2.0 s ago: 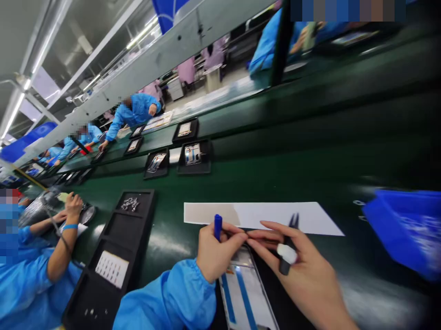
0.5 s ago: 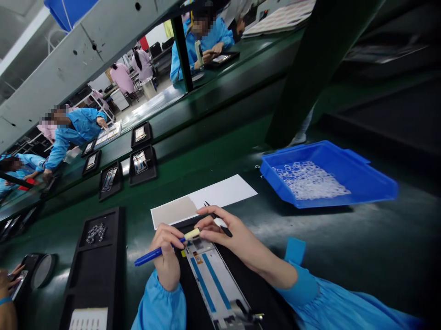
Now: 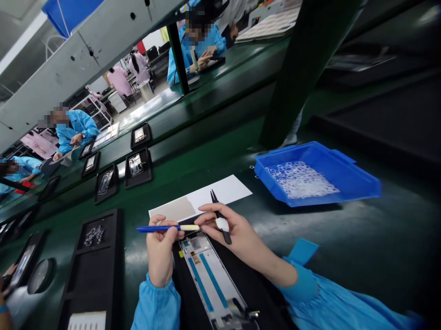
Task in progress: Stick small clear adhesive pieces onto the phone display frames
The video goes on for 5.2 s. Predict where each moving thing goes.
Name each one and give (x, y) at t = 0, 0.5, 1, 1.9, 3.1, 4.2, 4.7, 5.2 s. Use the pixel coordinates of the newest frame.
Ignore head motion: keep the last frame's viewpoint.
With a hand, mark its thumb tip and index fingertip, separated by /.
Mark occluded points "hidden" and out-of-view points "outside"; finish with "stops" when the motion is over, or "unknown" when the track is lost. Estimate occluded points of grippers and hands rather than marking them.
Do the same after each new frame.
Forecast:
blue pen tool with cream tip: (167, 228) (169, 227) (169, 230) (164, 229) (176, 238) (177, 239) stops
black tweezers with white pad: (220, 218) (220, 219) (223, 220) (320, 175) (216, 228) stops
left hand: (175, 224)/(161, 218) (175, 224)/(162, 217) (175, 225)/(160, 222) (178, 224)/(161, 221) (190, 237)/(176, 223) (190, 237)/(189, 232) (189, 237)/(186, 232) (192, 236)/(191, 232)
right hand: (201, 224)/(198, 211) (202, 229)/(198, 212) (207, 227)/(202, 211) (319, 179)/(302, 162) (220, 236)/(196, 226) stops

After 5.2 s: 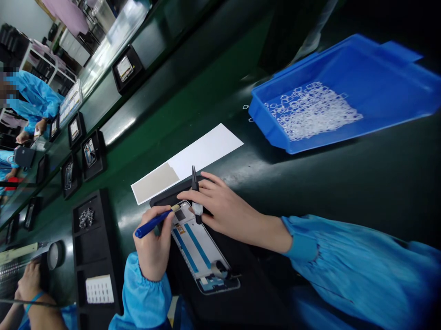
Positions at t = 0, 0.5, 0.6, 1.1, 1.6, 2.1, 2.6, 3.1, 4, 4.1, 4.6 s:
blue pen tool with cream tip: (156, 221) (160, 226) (161, 225) (145, 223) (155, 219) (152, 226) (153, 225) (163, 221) (187, 226) (188, 222) (168, 196)
black tweezers with white pad: (196, 196) (196, 196) (197, 197) (196, 197) (196, 196) (196, 196) (196, 197) (196, 197) (196, 196) (196, 196) (203, 155)
left hand: (169, 212)/(168, 209) (172, 215)/(171, 216) (171, 216)/(171, 215) (156, 214)/(151, 215) (167, 214)/(166, 212) (165, 215)/(164, 216) (167, 215)/(166, 215) (174, 212)/(173, 211) (168, 222)/(177, 209) (171, 219)/(179, 208) (164, 195)/(166, 184)
right hand: (201, 203)/(179, 198) (201, 204)/(178, 199) (201, 204)/(179, 200) (198, 204)/(177, 200) (200, 205)/(178, 200) (201, 205)/(178, 200) (201, 205)/(180, 200) (201, 205)/(180, 200) (193, 203)/(178, 200) (195, 204)/(179, 202) (190, 153)/(187, 154)

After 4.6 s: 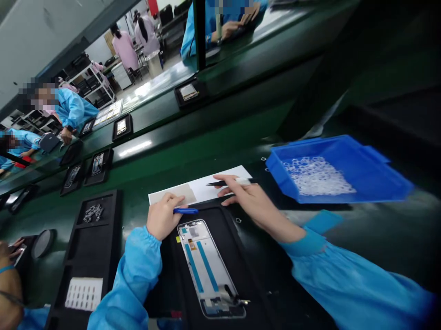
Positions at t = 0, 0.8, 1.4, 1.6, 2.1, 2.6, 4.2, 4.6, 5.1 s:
blue pen tool with cream tip: (185, 211) (194, 207) (188, 209) (189, 210) (190, 210) (192, 211) (152, 315) (113, 177) (90, 185)
black tweezers with white pad: (231, 182) (210, 179) (221, 212) (217, 213) (217, 213) (216, 213) (253, 214) (229, 204) (225, 202)
black tray with phone display frame: (212, 267) (212, 267) (212, 267) (212, 267) (212, 267) (212, 267) (203, 274) (127, 160) (127, 160)
left hand: (182, 208)/(186, 199) (196, 208)/(196, 203) (191, 216)/(191, 223) (191, 217)/(190, 223) (191, 218)/(190, 224) (192, 220)/(191, 224) (174, 313)/(163, 270) (122, 177)/(123, 178) (92, 188)/(87, 187)
right hand: (222, 177)/(213, 179) (199, 178)/(205, 181) (204, 211)/(214, 221) (202, 212)/(211, 221) (202, 211)/(210, 221) (202, 212)/(211, 220) (228, 200)/(226, 202) (215, 196)/(210, 187) unknown

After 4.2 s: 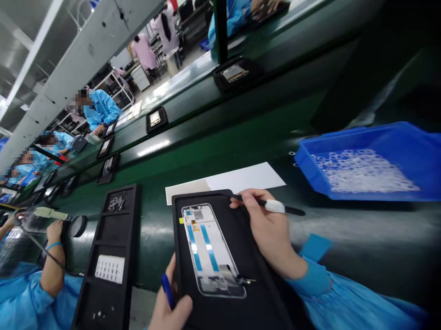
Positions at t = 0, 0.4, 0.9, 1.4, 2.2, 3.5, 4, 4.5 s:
blue pen tool with cream tip: (167, 290) (133, 172) (114, 179) (122, 167) outside hidden (109, 211) (114, 206)
black tweezers with white pad: (270, 205) (248, 197) (243, 196) (239, 194) (245, 187) (230, 198) (233, 201) (235, 204)
black tray with phone display frame: (215, 255) (129, 162) stops
black tray with phone display frame: (108, 169) (108, 169) (108, 169) (113, 168) (195, 253) (214, 252) stops
left hand: (188, 290)/(179, 256) (141, 172)/(142, 173) (115, 182)/(110, 181) (120, 172)/(117, 165) (212, 323)/(229, 291) unknown
right hand: (243, 190)/(243, 194) (232, 189)/(227, 181) unknown

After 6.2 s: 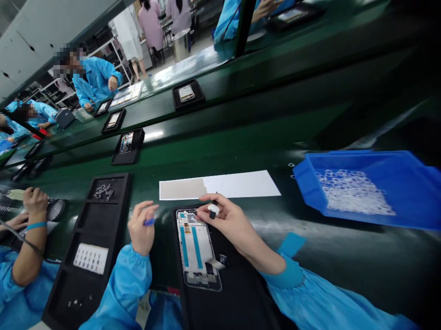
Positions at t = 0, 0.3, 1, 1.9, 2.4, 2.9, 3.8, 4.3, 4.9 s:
blue pen tool with cream tip: (149, 222) (164, 265) (164, 229) (166, 233) (163, 216) (169, 211) (174, 219) (177, 219) (186, 221)
black tweezers with white pad: (214, 209) (211, 213) (216, 211) (217, 211) (263, 202) (249, 211) (216, 220) stops
left hand: (149, 213)/(158, 210) (174, 263)/(187, 245) (181, 226)/(177, 225) (185, 220)/(181, 224) (175, 211)/(169, 213) (184, 209)/(180, 208) (189, 218)/(185, 216) (192, 218)/(188, 216) (199, 220)/(195, 220)
right hand: (196, 211)/(200, 201) (194, 215)/(198, 205) (195, 220)/(198, 205) (200, 215)/(203, 201) (250, 199)/(257, 188) (242, 208)/(239, 203) (213, 227)/(206, 217) stops

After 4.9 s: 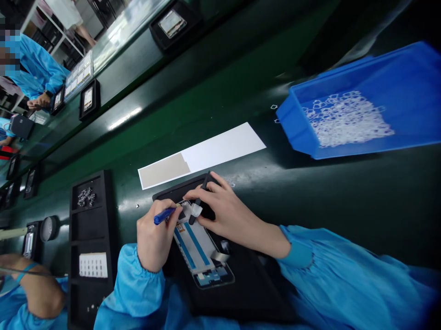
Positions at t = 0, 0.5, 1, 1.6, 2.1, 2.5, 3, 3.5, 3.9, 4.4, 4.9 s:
blue pen tool with cream tip: (165, 214) (169, 214) (161, 225) (193, 228) (186, 181) (189, 180) (183, 178) (171, 192) (174, 193) (178, 193) (183, 196)
black tweezers with white pad: (198, 204) (198, 204) (198, 204) (200, 206) (215, 147) (205, 150) (219, 144) (202, 194) (202, 196) (202, 197) (202, 201)
left hand: (178, 208)/(175, 209) (179, 207)/(177, 209) (152, 218)/(161, 211) (172, 217)/(180, 209) (181, 181)/(182, 171) (191, 183)/(187, 172) (183, 180)/(181, 171) (174, 204)/(177, 207) stops
right hand: (198, 209)/(186, 200) (198, 210)/(184, 200) (200, 211)/(185, 203) (203, 203)/(189, 203) (199, 145)/(197, 152) (191, 154)/(198, 155) (199, 144)/(208, 150) (182, 197)/(195, 203) (184, 198)/(195, 206) (183, 198)/(195, 207) (186, 202)/(195, 208)

